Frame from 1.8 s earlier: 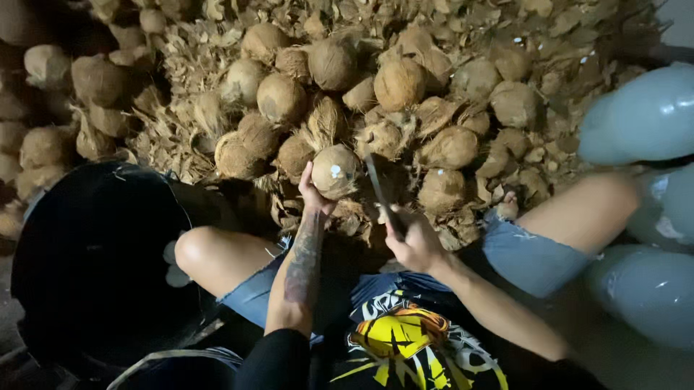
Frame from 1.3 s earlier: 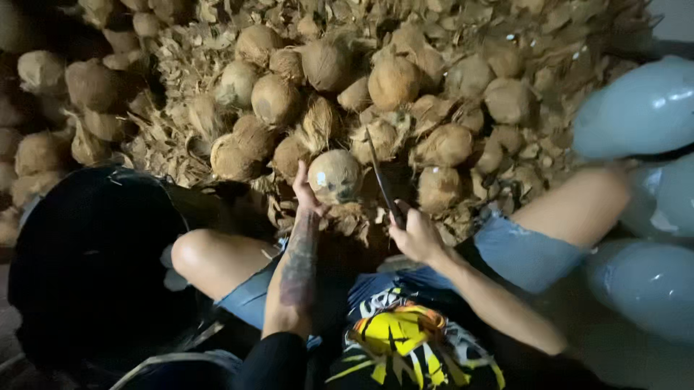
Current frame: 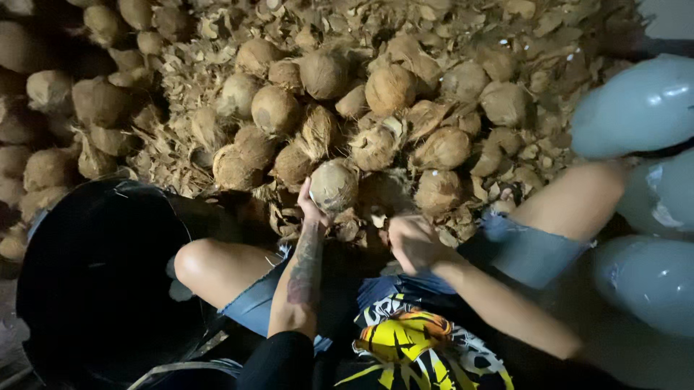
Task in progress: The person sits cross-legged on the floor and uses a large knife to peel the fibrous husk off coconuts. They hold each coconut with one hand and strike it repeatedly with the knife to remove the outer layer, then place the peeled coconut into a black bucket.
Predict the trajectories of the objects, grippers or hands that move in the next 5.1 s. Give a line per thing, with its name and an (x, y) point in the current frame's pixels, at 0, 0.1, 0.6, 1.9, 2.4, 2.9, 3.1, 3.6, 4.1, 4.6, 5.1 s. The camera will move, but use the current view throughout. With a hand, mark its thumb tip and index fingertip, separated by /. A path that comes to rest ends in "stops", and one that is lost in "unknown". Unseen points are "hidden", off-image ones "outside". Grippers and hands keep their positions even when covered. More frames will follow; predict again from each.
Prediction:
large curved knife: (370, 206) (369, 207) (371, 206) (387, 206) (399, 211) (381, 217) (373, 192) (377, 199) (399, 212) (376, 211) (373, 209)
smooth pale coconut with white nicks: (334, 185) (335, 186) (338, 186) (342, 177) (333, 178) (336, 181) (329, 170) (343, 172) (341, 181) (336, 183) (337, 185)
right hand: (391, 247)/(396, 249) (391, 249)/(395, 249) (382, 235)/(391, 254) (393, 256)/(399, 260) (393, 240)/(399, 259) (389, 241)/(396, 249) (389, 235)/(395, 245) (385, 234)/(392, 252) (388, 236)/(405, 260) (393, 246)/(401, 254) (392, 248)/(402, 275)

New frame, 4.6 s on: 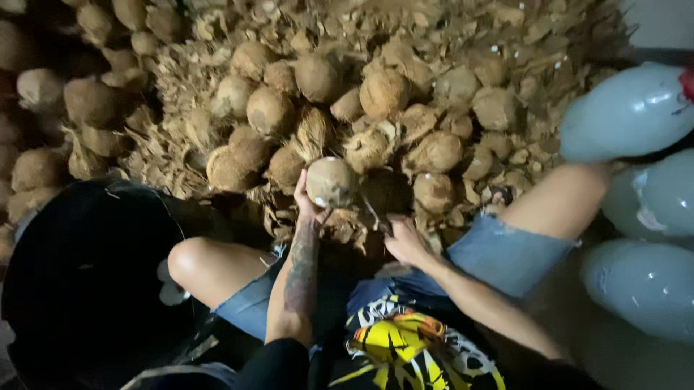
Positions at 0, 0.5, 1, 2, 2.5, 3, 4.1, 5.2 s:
large curved knife: (371, 210) (367, 207) (364, 205) (358, 199) (382, 212) (384, 207) (377, 203) (368, 208)
right hand: (388, 245)/(395, 252) (386, 246)/(396, 273) (379, 232)/(389, 237) (359, 249)/(367, 262) (385, 242)/(389, 247) (388, 238)/(390, 237) (389, 244)/(392, 236) (381, 244)/(388, 247)

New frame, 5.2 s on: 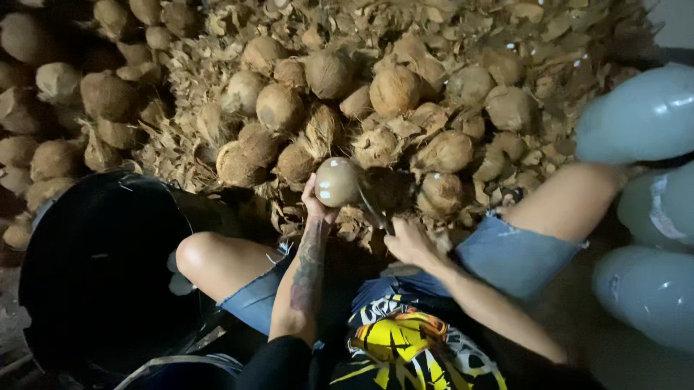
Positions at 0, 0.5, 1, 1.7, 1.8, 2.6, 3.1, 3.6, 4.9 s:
large curved knife: (373, 208) (406, 199) (388, 195) (364, 209) (389, 208) (370, 201) (390, 188) (383, 201) (365, 215)
smooth pale coconut with white nicks: (338, 182) (338, 185) (344, 193) (340, 183) (338, 180) (340, 178) (332, 167) (337, 179) (335, 180)
left hand: (316, 175)/(329, 171) (316, 172)/(333, 168) (330, 177)/(342, 170) (320, 168)/(333, 165) (319, 168)/(332, 164) (320, 161)/(325, 156) (298, 165)/(319, 157) (313, 166)/(334, 165) (312, 170)/(332, 166)
right hand: (386, 245)/(392, 248) (394, 244)/(405, 256) (396, 244)/(402, 252) (389, 242)/(392, 234) (391, 239)/(397, 242) (391, 236)/(393, 221) (398, 230)/(403, 225) (390, 239)/(396, 235) (385, 245)/(389, 230)

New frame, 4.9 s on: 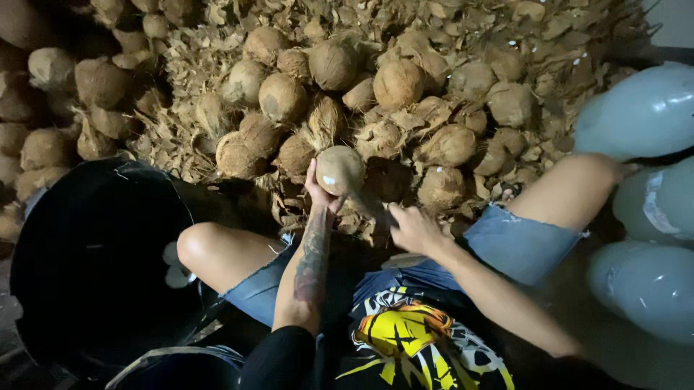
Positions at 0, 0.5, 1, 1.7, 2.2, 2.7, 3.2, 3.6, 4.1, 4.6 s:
large curved knife: (369, 206) (388, 193) (396, 193) (365, 195) (389, 176) (375, 195) (363, 199) (404, 143) (432, 95) (431, 107)
left hand: (317, 160)/(337, 156) (308, 162)/(331, 155) (321, 160)/(340, 157) (322, 158)/(340, 158) (306, 153)/(333, 149) (315, 157)/(336, 154) (312, 156)/(334, 152) (320, 153)/(340, 152) (321, 155)/(337, 156) (326, 149)/(343, 149)
right hand: (389, 236)/(393, 221) (391, 227)/(395, 221) (398, 232)/(402, 223) (391, 237)/(392, 215) (397, 236)/(404, 221) (397, 229)/(397, 215) (388, 236)/(388, 204) (402, 195)/(409, 185) (425, 126)/(437, 123) (381, 143)/(389, 129)

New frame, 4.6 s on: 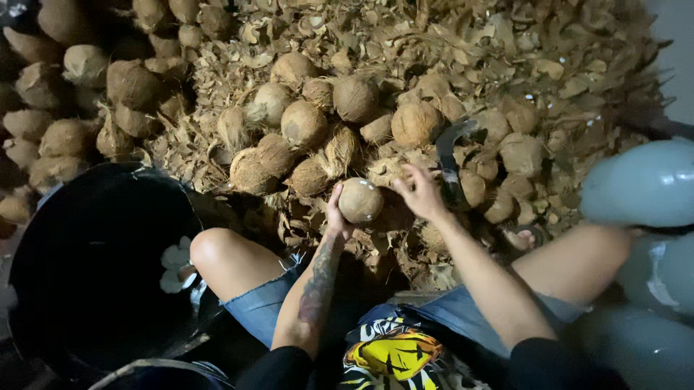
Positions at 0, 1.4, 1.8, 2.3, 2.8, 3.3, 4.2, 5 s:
large curved knife: (447, 152) (447, 152) (447, 152) (447, 152) (453, 127) (455, 130) (543, 144) (449, 179)
smooth pale coconut with white nicks: (360, 200) (385, 146) (361, 149) (213, 207) stops
brown fibrous coconut: (388, 173) (388, 173) (388, 173) (388, 173) (388, 173) (388, 173) (400, 154) (374, 178)
left hand: (340, 179)/(356, 180) (418, 232)/(400, 239) (402, 231)/(387, 234) (298, 230)/(292, 234) (203, 228)/(199, 235) (188, 226)/(182, 235) (415, 183)/(403, 141) (316, 160)/(314, 164)
right hand: (394, 180)/(403, 166) (380, 159)/(365, 146) (373, 172)/(372, 174) (361, 152)/(350, 144) (461, 173)/(466, 169) (454, 144)/(456, 143) (500, 190)/(507, 187) (427, 233)/(435, 235)

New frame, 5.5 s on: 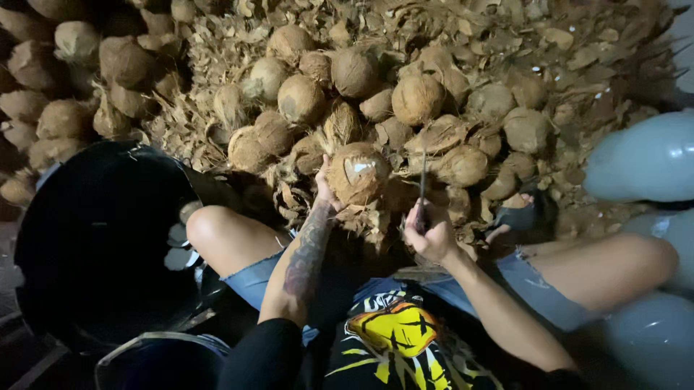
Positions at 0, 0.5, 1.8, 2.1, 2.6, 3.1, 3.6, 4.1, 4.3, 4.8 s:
large curved knife: (422, 190) (373, 207) hidden (404, 180) (391, 203) (412, 225) (394, 213) (383, 197) (383, 198) (400, 214)
brown fibrous coconut: (357, 173) (350, 173) (353, 171) (349, 168) (351, 182) (343, 174) (346, 176) (345, 173) (347, 173) (342, 177)
left hand: (328, 153)/(353, 153) (339, 161)/(335, 157) (327, 155)/(345, 154) (316, 154)/(340, 150) (328, 162)/(347, 161) (314, 160)/(333, 151) (319, 165)/(336, 157) (321, 161)/(336, 157) (321, 165)/(335, 161) (320, 165)/(328, 157)
right hand: (406, 229)/(412, 238) (386, 257)/(389, 255) (393, 246)/(399, 251) (406, 239)/(408, 245) (399, 247)/(405, 257) (402, 249)/(405, 261) (391, 247)/(394, 246) (395, 241)/(401, 254) (393, 256)/(402, 271) (392, 245)/(399, 253)

